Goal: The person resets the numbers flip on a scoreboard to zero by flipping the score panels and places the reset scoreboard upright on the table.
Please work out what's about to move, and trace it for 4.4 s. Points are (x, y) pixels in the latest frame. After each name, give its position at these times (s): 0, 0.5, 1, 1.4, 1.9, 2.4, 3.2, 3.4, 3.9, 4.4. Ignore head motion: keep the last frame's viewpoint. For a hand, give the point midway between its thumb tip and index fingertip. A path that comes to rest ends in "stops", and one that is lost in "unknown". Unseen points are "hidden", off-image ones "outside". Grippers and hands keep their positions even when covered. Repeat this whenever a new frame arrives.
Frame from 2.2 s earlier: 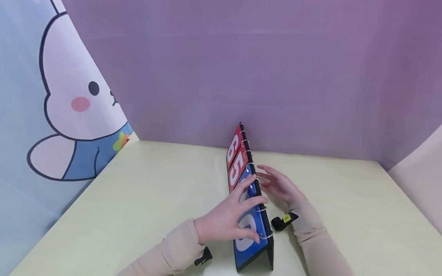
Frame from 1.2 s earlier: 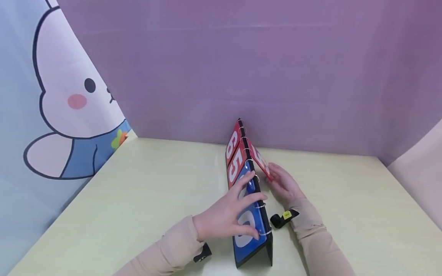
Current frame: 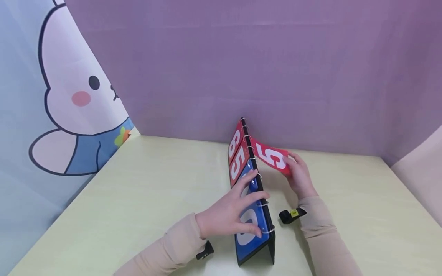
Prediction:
red number card (5/4): (271, 157) (278, 135) (265, 123) (259, 119) (220, 138) (238, 165) stops
right hand: (282, 153) (298, 126) (260, 129) (247, 137) (237, 151) (245, 145) (261, 162) (261, 163) (279, 160) (274, 162)

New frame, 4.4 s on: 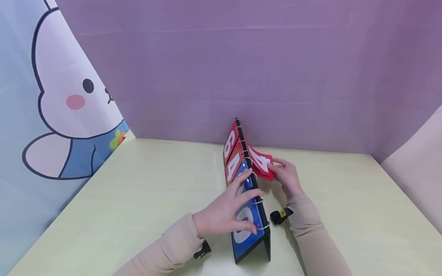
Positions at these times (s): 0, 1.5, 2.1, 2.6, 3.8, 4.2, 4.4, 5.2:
red number card (4/3): (261, 163) (269, 132) (253, 124) (221, 131) (231, 166) stops
right hand: (269, 162) (283, 119) (245, 132) (230, 150) (255, 151) (255, 165) stops

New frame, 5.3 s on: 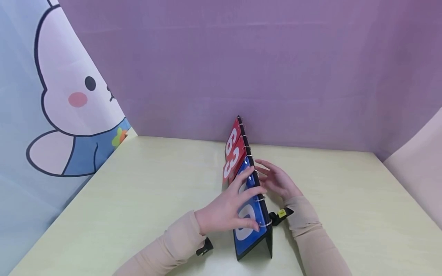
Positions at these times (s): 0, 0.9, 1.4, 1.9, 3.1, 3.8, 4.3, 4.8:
red number card (3/2): hidden (264, 159) (265, 159) (268, 151) (260, 119) (217, 152) (235, 165) (235, 162)
right hand: (257, 161) (270, 160) (274, 156) (283, 147) (254, 131) (234, 154) (232, 156) (257, 155)

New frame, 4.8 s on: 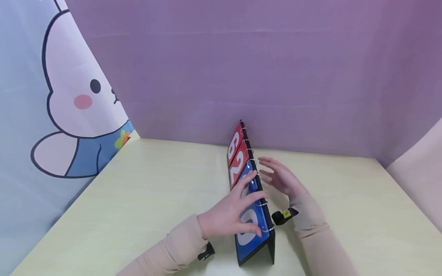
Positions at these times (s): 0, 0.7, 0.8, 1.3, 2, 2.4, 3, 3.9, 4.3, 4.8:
red number card (2/1): hidden hidden hidden (265, 162) (267, 158) (270, 151) (269, 129) (227, 159) (237, 165) (237, 165)
right hand: (260, 159) (263, 166) (266, 166) (272, 163) (278, 157) (284, 149) (278, 114) (235, 156) (257, 153) (261, 165)

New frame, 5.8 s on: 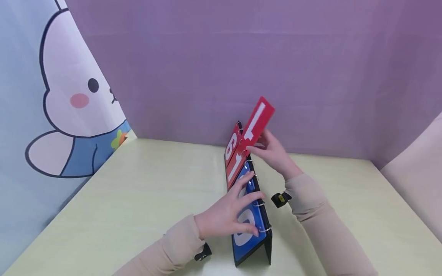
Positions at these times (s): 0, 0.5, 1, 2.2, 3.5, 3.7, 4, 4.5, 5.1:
red number card (1/0): (256, 124) (216, 149) (235, 169) stops
red number card (6/5): hidden hidden hidden (250, 153) (264, 130) (263, 121) (258, 113) (235, 118) (217, 122)
right hand: (248, 137) (235, 159) (237, 145) (252, 151) (280, 125) (271, 115) (248, 124) (236, 132) (233, 136)

